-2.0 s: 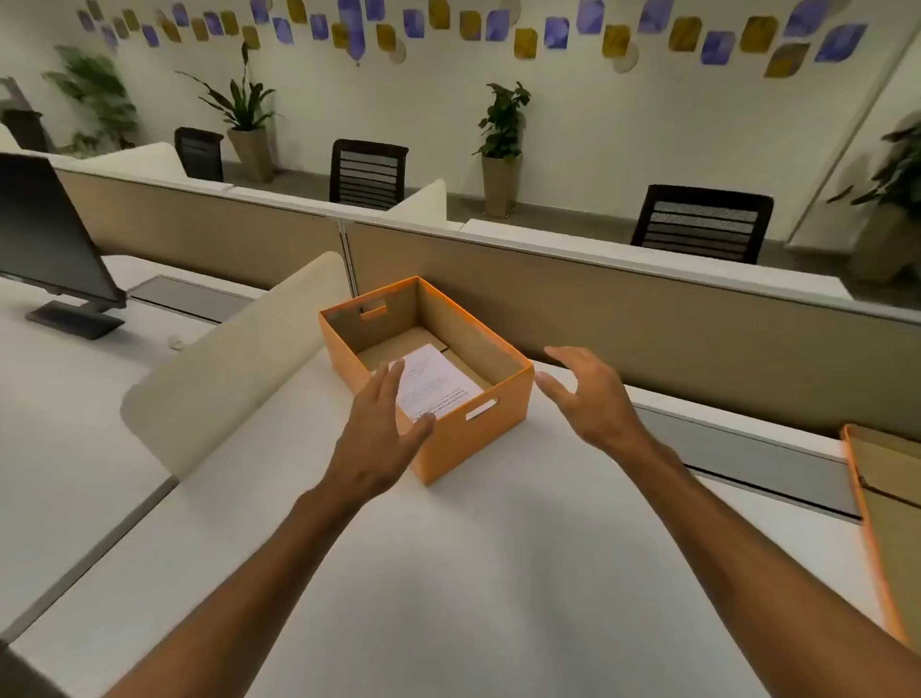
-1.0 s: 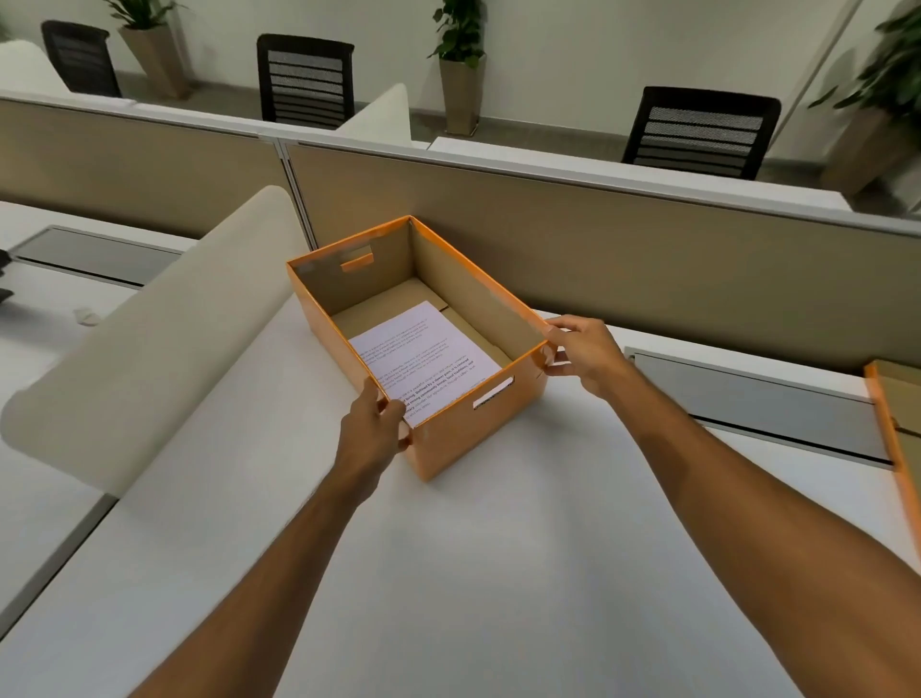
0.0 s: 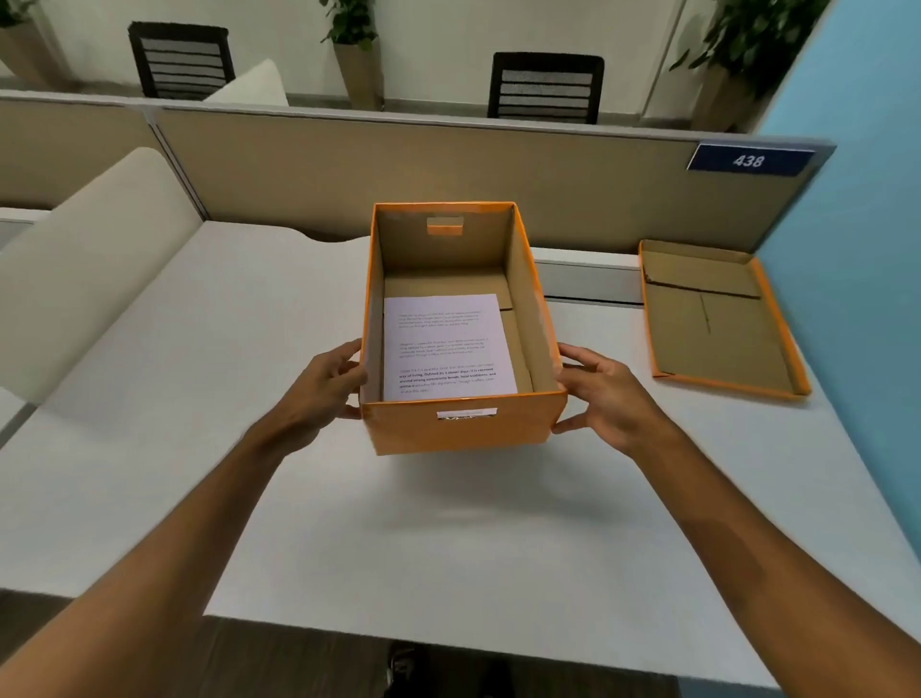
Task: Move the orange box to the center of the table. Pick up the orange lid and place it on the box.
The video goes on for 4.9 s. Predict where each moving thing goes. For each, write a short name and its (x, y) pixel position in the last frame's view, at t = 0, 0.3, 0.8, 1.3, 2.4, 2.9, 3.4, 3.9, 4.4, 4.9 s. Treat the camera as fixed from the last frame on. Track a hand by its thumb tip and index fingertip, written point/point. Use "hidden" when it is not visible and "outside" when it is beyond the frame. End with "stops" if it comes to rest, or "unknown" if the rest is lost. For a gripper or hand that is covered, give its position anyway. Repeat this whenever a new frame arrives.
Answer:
orange cardboard box: (458, 331) (472, 365) (479, 412) (479, 416) (466, 408) stops
orange box lid: (717, 319) (717, 319) (717, 319) (717, 319) (717, 319) (717, 319) (717, 319) (721, 316) (760, 284) (772, 218)
left hand: (368, 366)/(378, 339) (378, 407)/(392, 376) (378, 460)/(390, 422) (380, 463)/(380, 422) (484, 423)/(474, 383) (658, 354)/(643, 328) (686, 361)/(660, 355) (682, 360)/(684, 356) (771, 322)/(755, 314) (810, 302)/(788, 279)
right hand: (552, 366)/(549, 344) (566, 427)/(566, 398) (568, 494)/(571, 456) (565, 501)/(572, 465) (665, 456)/(671, 435) (742, 396)/(738, 386) (733, 393)/(729, 373) (730, 383)/(725, 376) (771, 276)/(760, 286) (790, 245)/(802, 246)

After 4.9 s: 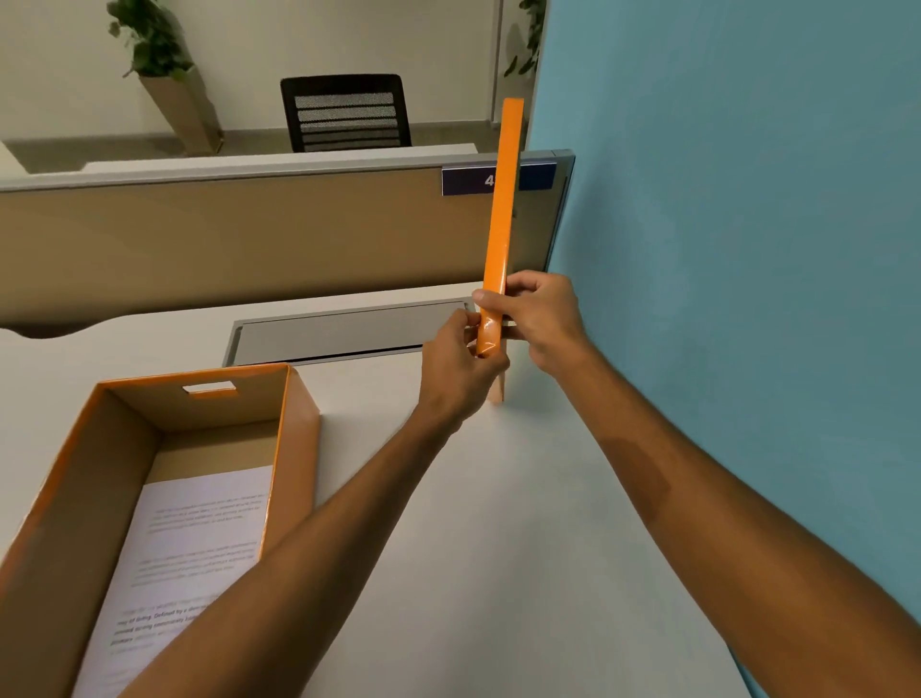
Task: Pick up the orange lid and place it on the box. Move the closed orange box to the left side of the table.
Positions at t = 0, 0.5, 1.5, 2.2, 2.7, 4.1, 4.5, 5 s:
orange box lid: (502, 245) (453, 232) (204, 365) (165, 504) (177, 519) (216, 527) (220, 530) (228, 530)
left hand: (507, 352)/(488, 326) (460, 337)/(431, 311) outside outside outside (41, 446)/(67, 450) (51, 446)/(74, 454) (53, 424)/(78, 428)
right hand: (475, 291)/(488, 290) (488, 284)/(508, 268) (264, 499)/(285, 447) (210, 612)/(242, 565) (232, 618)/(258, 575) (256, 411)/(279, 408) (260, 412)/(274, 415) (256, 382)/(280, 404)

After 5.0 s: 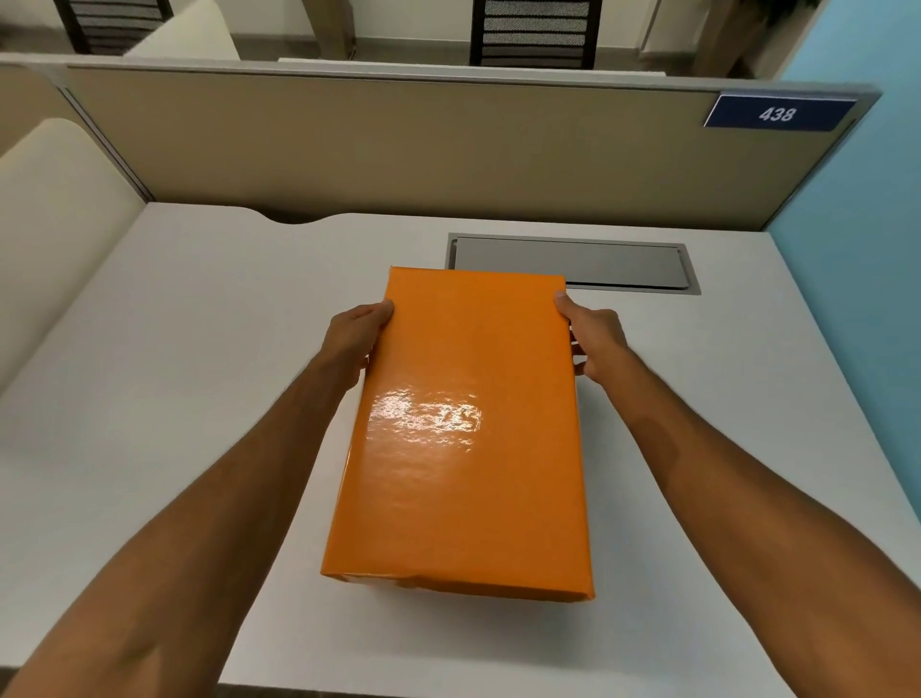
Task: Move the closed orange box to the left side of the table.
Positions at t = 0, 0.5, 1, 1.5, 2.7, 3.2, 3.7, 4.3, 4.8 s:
orange cardboard box: (458, 583) (458, 583) (458, 583) (457, 585) (383, 541) (222, 464) (100, 373) (95, 348) (85, 343)
orange box lid: (468, 422) (467, 421) (467, 416) (465, 428) (363, 378) (192, 311) (82, 235) (88, 230) (79, 224)
left hand: (389, 299)/(386, 307) (390, 300)/(385, 309) (385, 381)/(370, 358) (385, 460)/(360, 410) (266, 432)/(238, 385) (80, 351)/(76, 320) outside outside/(7, 231) outside
right hand: (557, 293)/(557, 317) (556, 296)/(557, 319) (556, 360)/(550, 366) (552, 457)/(573, 420) (457, 406)/(483, 355) (270, 337)/(315, 297) (139, 266)/(199, 237) (124, 254)/(182, 233) (121, 242)/(182, 230)

